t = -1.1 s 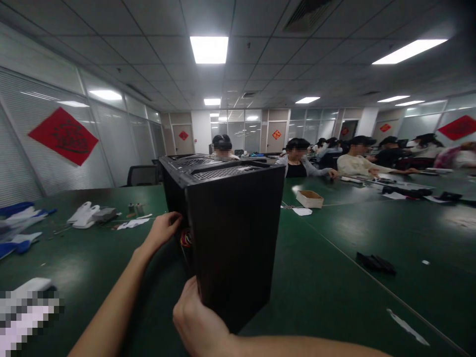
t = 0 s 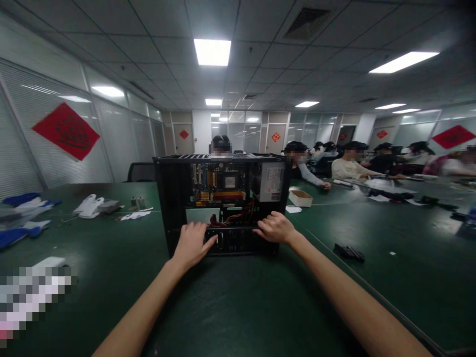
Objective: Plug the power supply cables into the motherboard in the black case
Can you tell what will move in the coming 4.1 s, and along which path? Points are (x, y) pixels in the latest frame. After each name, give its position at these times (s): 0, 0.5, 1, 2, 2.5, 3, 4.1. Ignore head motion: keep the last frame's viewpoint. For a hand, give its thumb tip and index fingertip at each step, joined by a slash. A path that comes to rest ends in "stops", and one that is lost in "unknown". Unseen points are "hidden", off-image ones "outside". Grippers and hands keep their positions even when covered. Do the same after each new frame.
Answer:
multicolored power cable bundle with connector: (233, 219) (233, 219) (233, 219) (221, 209) (236, 200) (234, 204) (223, 205)
left hand: (215, 235)/(208, 231) (212, 235)/(205, 236) (208, 236)/(200, 237) (214, 212)/(212, 205) (227, 203)/(226, 194) (228, 207)/(225, 182) (225, 211)/(226, 188)
right hand: (255, 228)/(264, 228) (254, 230)/(264, 231) (244, 227)/(255, 229) (213, 197)/(212, 195) (230, 184)/(227, 171) (228, 192)/(222, 185) unknown

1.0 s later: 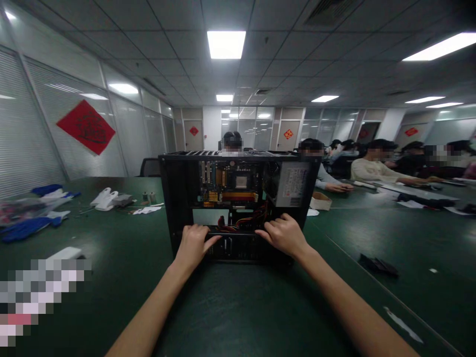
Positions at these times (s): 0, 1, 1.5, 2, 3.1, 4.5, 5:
multicolored power cable bundle with connector: (242, 221) (234, 209) (252, 201) (249, 205) (237, 206) (240, 207) (253, 204)
left hand: (218, 236)/(209, 236) (226, 212)/(223, 204) (243, 204)/(241, 193) (244, 208)/(239, 181) (240, 213)/(240, 186) (238, 211)/(242, 191) (242, 199)/(246, 189)
right hand: (258, 229)/(269, 231) (227, 196)/(225, 194) (246, 183)/(242, 168) (244, 192)/(237, 183) unknown

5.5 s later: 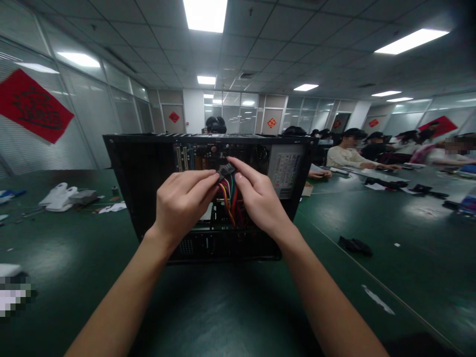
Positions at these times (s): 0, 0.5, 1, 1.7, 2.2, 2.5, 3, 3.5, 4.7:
multicolored power cable bundle with connector: (229, 193) (218, 206) (219, 212) (216, 213) (216, 212) (217, 210) (221, 213) stops
left hand: (214, 189)/(218, 180) (209, 192)/(212, 187) (212, 204)/(217, 202) (216, 204)/(217, 204) (215, 203)/(214, 204) (214, 201)/(213, 203) (220, 201)/(216, 207) (222, 214)/(217, 223) (221, 207)/(217, 218)
right hand: (235, 175)/(223, 157) (224, 197)/(215, 187) (230, 206)/(229, 203) (229, 212)/(228, 208) (229, 213)/(228, 209) (229, 211)/(229, 208) (232, 202)/(232, 198) (232, 206)/(228, 205) (232, 203)/(233, 203)

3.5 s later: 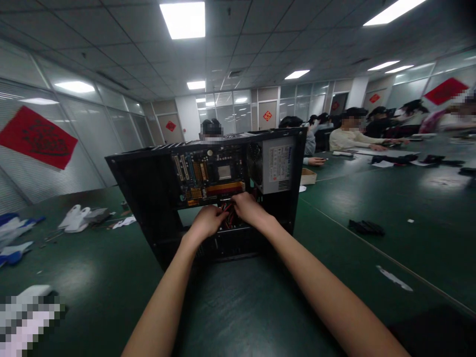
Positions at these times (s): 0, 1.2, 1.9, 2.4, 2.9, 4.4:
black computer case: (214, 198) (214, 198) (214, 198) (214, 198) (209, 211) (204, 228)
left hand: (227, 214)/(224, 223) (225, 208)/(223, 218) (220, 201)/(215, 205) (221, 201)/(218, 210) (225, 223)/(218, 227) outside
right hand: (236, 205)/(232, 205) (235, 202)/(237, 202) (234, 201)/(236, 201) (233, 199)/(235, 201) (235, 222)/(251, 222) outside

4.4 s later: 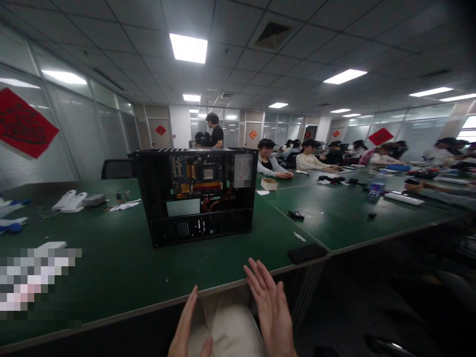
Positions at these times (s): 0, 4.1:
left hand: (203, 333)/(197, 296) (180, 286)/(180, 269)
right hand: (275, 283)/(257, 262) (316, 278)/(309, 270)

